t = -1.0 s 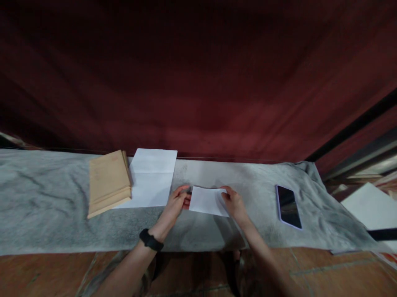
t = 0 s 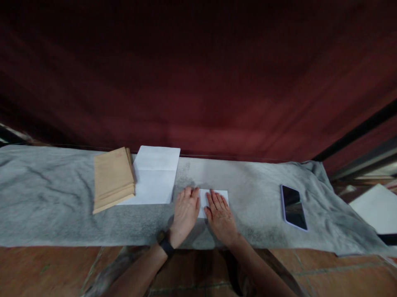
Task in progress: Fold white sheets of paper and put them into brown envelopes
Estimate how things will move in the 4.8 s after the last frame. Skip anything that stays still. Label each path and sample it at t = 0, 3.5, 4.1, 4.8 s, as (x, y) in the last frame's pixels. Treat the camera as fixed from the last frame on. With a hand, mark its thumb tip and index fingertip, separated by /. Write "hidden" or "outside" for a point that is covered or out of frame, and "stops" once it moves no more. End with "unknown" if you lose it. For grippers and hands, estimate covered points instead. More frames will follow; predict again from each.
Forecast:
left hand: (198, 198)/(200, 190) (210, 216)/(202, 197) (211, 218)/(206, 199) (218, 209)/(210, 191)
right hand: (208, 209)/(208, 195) (211, 210)/(208, 202) (212, 210)/(213, 195) (218, 209)/(219, 193)

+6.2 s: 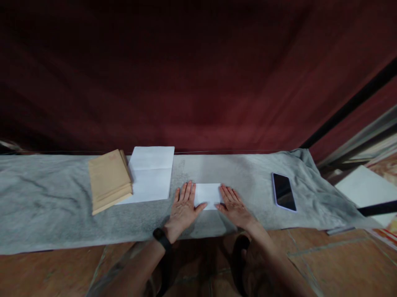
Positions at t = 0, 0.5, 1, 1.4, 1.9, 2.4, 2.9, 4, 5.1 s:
left hand: (204, 204)/(195, 186) (203, 204)/(195, 187) (199, 202)/(193, 187) (193, 199)/(189, 186) (212, 213)/(209, 196) (210, 211)/(210, 196) (213, 215)/(212, 199) (208, 220)/(204, 201) (202, 199)/(196, 186)
right hand: (217, 206)/(219, 189) (214, 203)/(211, 189) (212, 207)/(213, 192) (213, 208)/(216, 191) (217, 206)/(217, 192) (219, 206)/(219, 192) (220, 206)/(220, 192) (211, 209)/(214, 195) (208, 201)/(213, 187)

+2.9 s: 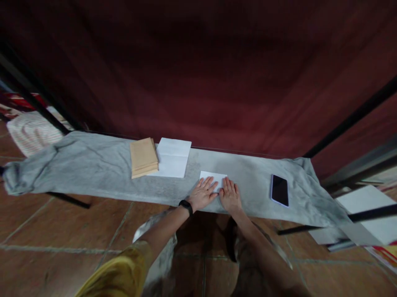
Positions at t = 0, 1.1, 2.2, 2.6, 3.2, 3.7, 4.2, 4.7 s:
left hand: (216, 195)/(217, 184) (212, 198)/(210, 184) (208, 183)/(205, 173) (208, 184)/(204, 173) (208, 185)/(206, 173) (208, 191)/(209, 182) (206, 177)/(208, 179) (200, 177)/(203, 167)
right hand: (222, 191)/(223, 180) (215, 191)/(218, 182) (214, 185)/(218, 176) (218, 186)/(223, 177) (217, 187)/(220, 176) (214, 192)/(216, 180) (223, 182)/(220, 181) (223, 180)/(222, 181)

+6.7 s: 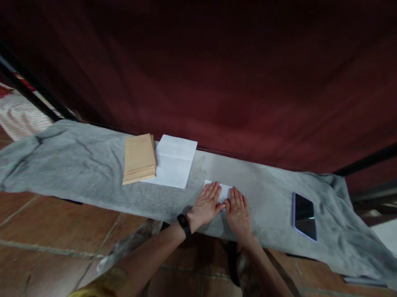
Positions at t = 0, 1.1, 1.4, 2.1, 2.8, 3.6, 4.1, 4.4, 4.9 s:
left hand: (224, 204)/(221, 188) (217, 198)/(216, 184) (213, 196)/(209, 181) (218, 199)/(216, 183) (218, 204)/(219, 188) (223, 208)/(218, 190) (217, 201)/(219, 188) (213, 196)/(215, 184) (208, 192)/(208, 180)
right hand: (228, 203)/(231, 191) (223, 203)/(228, 190) (226, 203)/(232, 190) (228, 201)/(233, 187) (221, 205)/(223, 192) (233, 203)/(237, 189) (219, 201)/(220, 188) (220, 201)/(223, 188) (228, 201)/(234, 188)

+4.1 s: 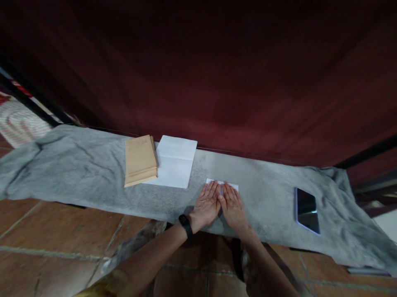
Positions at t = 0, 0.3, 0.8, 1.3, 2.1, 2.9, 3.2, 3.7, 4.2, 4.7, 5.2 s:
left hand: (219, 199)/(220, 187) (215, 195)/(216, 183) (210, 191)/(209, 178) (219, 199)/(223, 185) (212, 186)/(215, 177) (215, 199)/(219, 203) (210, 205)/(216, 208) (205, 201)/(217, 201) (216, 199)/(217, 187) (215, 201)/(210, 183) (214, 201)/(209, 184)
right hand: (221, 199)/(222, 187) (222, 199)/(224, 186) (230, 199)/(235, 186) (226, 201)/(228, 188) (234, 197)/(235, 185) (247, 196)/(235, 193) (238, 195)/(231, 190) (224, 198)/(219, 188) (218, 201)/(217, 188) (222, 202)/(226, 188) (230, 200)/(234, 187)

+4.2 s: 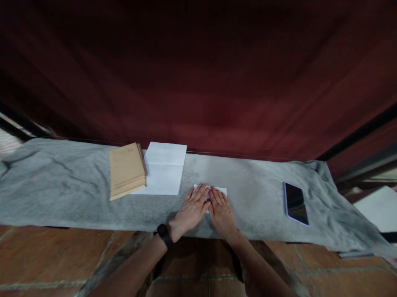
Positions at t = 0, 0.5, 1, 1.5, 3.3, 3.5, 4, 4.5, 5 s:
brown envelope: (127, 166) (127, 166) (127, 166) (127, 166) (101, 152) (151, 161) (195, 174) (202, 183) (203, 199)
left hand: (208, 203)/(209, 190) (207, 205)/(202, 187) (207, 206)/(201, 188) (203, 206)/(199, 189) (108, 169)/(99, 178) (163, 179)/(153, 185) (210, 200)/(205, 201) (211, 203)/(209, 204) (216, 218)/(219, 200)
right hand: (211, 205)/(209, 191) (215, 205)/(218, 190) (222, 202)/(226, 189) (208, 208)/(210, 193) (208, 209)/(212, 193) (211, 205)/(212, 193) (217, 194)/(214, 193) (221, 195)/(222, 197) (228, 199)/(226, 199)

